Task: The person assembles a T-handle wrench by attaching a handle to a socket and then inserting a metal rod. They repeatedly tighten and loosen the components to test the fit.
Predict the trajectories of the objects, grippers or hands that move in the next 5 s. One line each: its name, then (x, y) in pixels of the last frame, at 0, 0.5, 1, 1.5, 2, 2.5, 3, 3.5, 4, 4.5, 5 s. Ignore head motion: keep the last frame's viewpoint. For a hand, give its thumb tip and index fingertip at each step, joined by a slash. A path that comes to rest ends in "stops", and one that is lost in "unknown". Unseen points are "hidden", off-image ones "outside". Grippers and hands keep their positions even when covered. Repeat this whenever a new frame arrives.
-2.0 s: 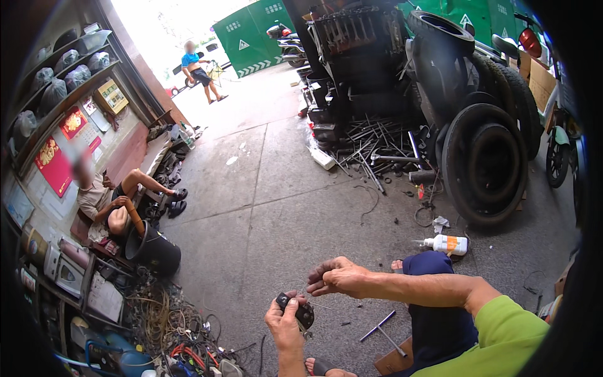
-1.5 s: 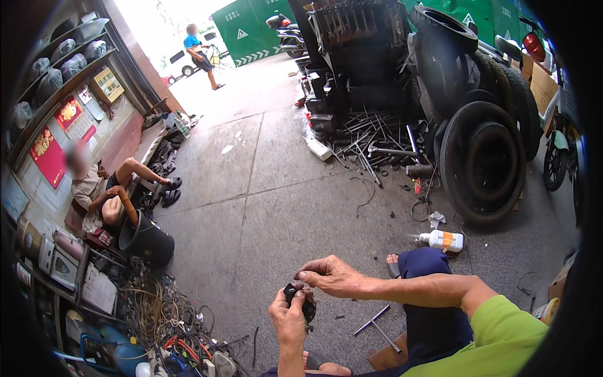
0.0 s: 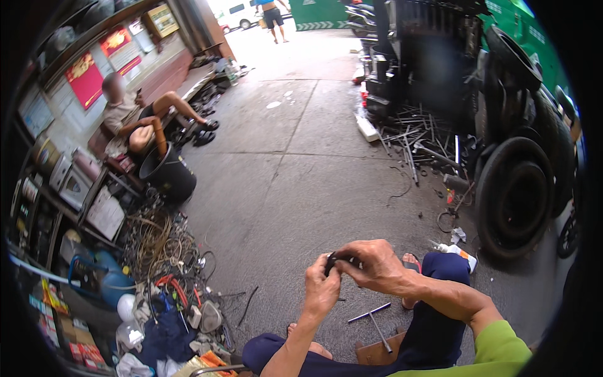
black round metal part with bracket and small spanner: (337, 263) (336, 266) (336, 265) (335, 266) (333, 262) (327, 268) (332, 267) (333, 265) (328, 267) (293, 275) (271, 295)
left hand: (338, 263)/(341, 260) (343, 267)/(346, 265) (340, 267)/(344, 262) (343, 267)/(347, 263) (340, 266)/(342, 263) (332, 270)/(334, 266) (338, 269)/(339, 264) (340, 268)/(342, 264) (336, 267)/(338, 265) (286, 259)/(288, 256) (254, 274)/(261, 272)
right hand: (341, 264)/(339, 255) (338, 262)/(352, 263) (338, 266)/(352, 267) (338, 262)/(352, 259) (337, 264)/(346, 258) (330, 269)/(338, 261) (336, 265)/(347, 262) (340, 265)/(349, 259) (333, 267)/(344, 262) (346, 249)/(364, 252) (373, 317)/(383, 310)

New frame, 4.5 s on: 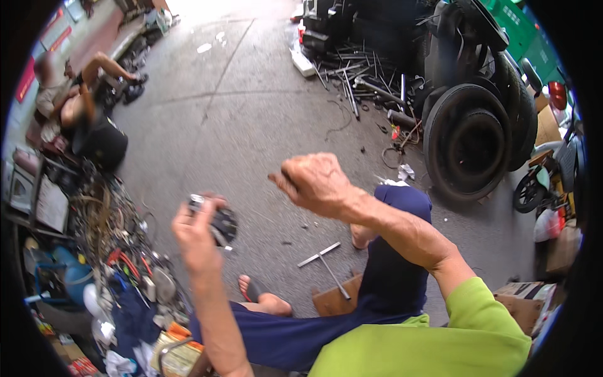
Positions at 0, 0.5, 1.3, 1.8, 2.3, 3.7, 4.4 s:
black round metal part with bracket and small spanner: (219, 221) (200, 249) (219, 235) (193, 211) (212, 210) (205, 204) (225, 216)
T-handle socket wrench: (329, 269) (329, 269) (295, 128) (304, 122) (255, 150) (258, 150) (288, 160)
left hand: (208, 202)/(210, 198) (176, 226)/(184, 223) (203, 209)/(208, 206) (196, 202)/(202, 202) (211, 198)/(219, 198) (211, 200)/(213, 191) (225, 206)/(229, 205)
right hand: (276, 183)/(299, 185) (323, 259)/(332, 251) (297, 157)/(303, 165) (338, 106)/(316, 109) (292, 149)/(278, 140) (299, 140)/(282, 137) (272, 164)/(285, 168)

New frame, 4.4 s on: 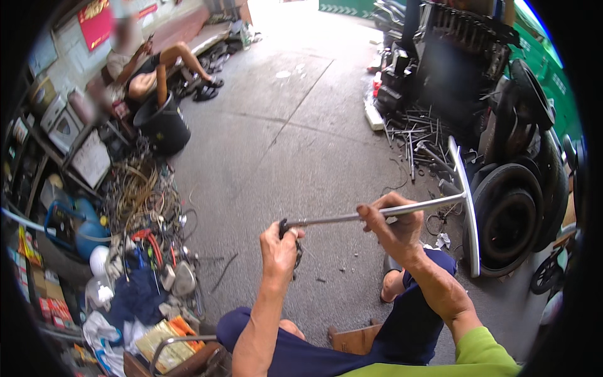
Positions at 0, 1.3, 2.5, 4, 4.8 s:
black round metal part with bracket and small spanner: (291, 241) (300, 255) (303, 259) (309, 263) (308, 263)
T-handle socket wrench: (391, 211) (381, 198) (374, 195) (368, 196) (374, 189)
left hand: (294, 232)/(297, 233) (299, 231)/(302, 230) (303, 234)/(305, 234) (311, 239)/(312, 240) (311, 240)/(311, 240)
right hand: (361, 209)/(366, 215) (352, 215)/(344, 192) (347, 214)/(346, 202) (343, 211)/(346, 199) (353, 202)/(350, 189)

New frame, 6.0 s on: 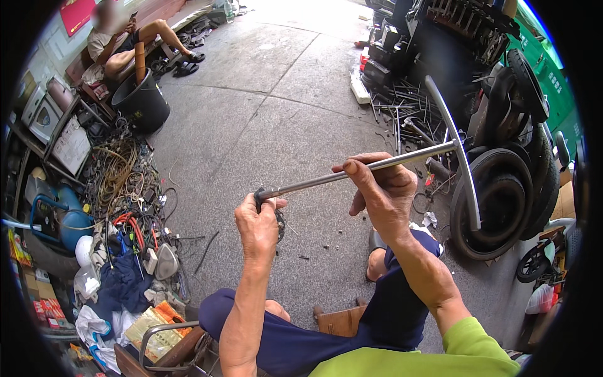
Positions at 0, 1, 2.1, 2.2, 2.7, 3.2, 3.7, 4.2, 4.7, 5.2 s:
black round metal part with bracket and small spanner: (273, 216) (300, 243) (241, 228) (241, 232) (239, 216) (237, 216) (233, 209) (230, 205) stops
T-handle socket wrench: (377, 166) (362, 163) (344, 256) (339, 264) (329, 249) (336, 243) (329, 238) stops
left hand: (270, 194)/(276, 198) (303, 215)/(304, 217) (241, 231)/(240, 236) (240, 235)/(240, 240) (238, 220)/(236, 223) (237, 220)/(238, 224) (235, 213)/(236, 215) (231, 209)/(229, 209) stops
right hand: (350, 169)/(348, 159) (337, 182)/(342, 170) (362, 272)/(357, 254) (357, 279)/(351, 264) (349, 263)/(341, 249) (351, 259)/(348, 243) (346, 251)/(354, 241) (345, 252)/(354, 240) (348, 250)/(355, 240) (347, 254)/(356, 239)

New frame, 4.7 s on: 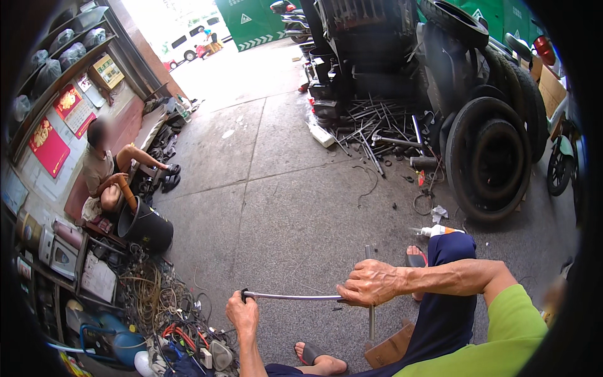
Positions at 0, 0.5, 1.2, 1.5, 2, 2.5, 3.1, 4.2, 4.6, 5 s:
black round metal part with bracket and small spanner: (245, 296) (244, 296) (245, 292) (243, 293) (239, 295) (239, 289) (261, 289) (331, 311) (323, 309) (333, 311)
T-handle socket wrench: (324, 298) (324, 298) (322, 282) (321, 283) (312, 287) (301, 280) (332, 244) (362, 228) (353, 223) (353, 227)
left hand: (247, 298)/(245, 299) (247, 298)/(246, 298) (250, 294)/(246, 294) (248, 294)/(245, 294) (241, 300)/(235, 302) (243, 289)/(247, 291) (272, 287)/(271, 284) (328, 290)/(330, 292) (315, 290)/(318, 290) (327, 292)/(330, 294)
right hand: (345, 301)/(349, 290) (343, 306)/(347, 291) (337, 286)/(340, 273) (330, 291)/(337, 277) (332, 292)/(344, 283) (325, 264)/(321, 243) (376, 186)/(369, 180) (396, 161)/(375, 161) (392, 160)/(366, 164) (382, 165)/(360, 169)

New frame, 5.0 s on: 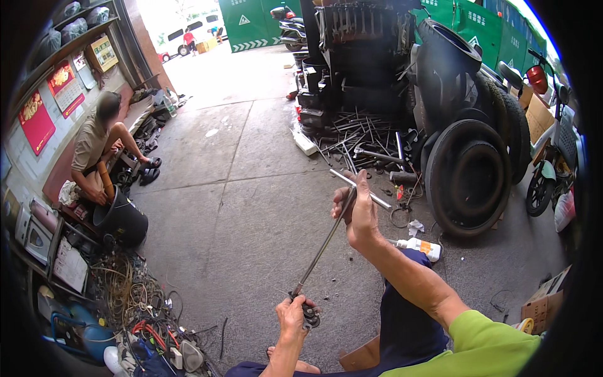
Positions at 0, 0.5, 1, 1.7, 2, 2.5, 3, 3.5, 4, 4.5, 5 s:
black round metal part with bracket and small spanner: (309, 315) (311, 314) (338, 330) (327, 315) (318, 313) (301, 308) (296, 307) (304, 307) (300, 306) (303, 306) (304, 307)
T-handle socket wrench: (334, 231) (334, 230) (379, 244) (342, 237) (336, 241) (329, 235) (326, 235) (332, 235) (330, 235) (333, 234) (339, 235)
left hand: (303, 296)/(306, 298) (307, 294)/(310, 295) (343, 311)/(347, 314) (325, 296)/(330, 299) (314, 295)/(317, 296) (292, 291)/(295, 290) (285, 289)/(290, 289) (294, 289)/(297, 289) (289, 288)/(294, 289) (294, 288)/(297, 286) (295, 288)/(299, 286)
right hand: (366, 172)/(343, 175) (373, 163)/(331, 178) (412, 165)/(409, 211) (349, 200)/(346, 206) (346, 191)/(348, 210) (346, 196)/(355, 213) (350, 199)/(351, 211) (344, 201)/(349, 219) (341, 208)/(351, 225) (346, 213)/(346, 217) (345, 209)/(359, 226)

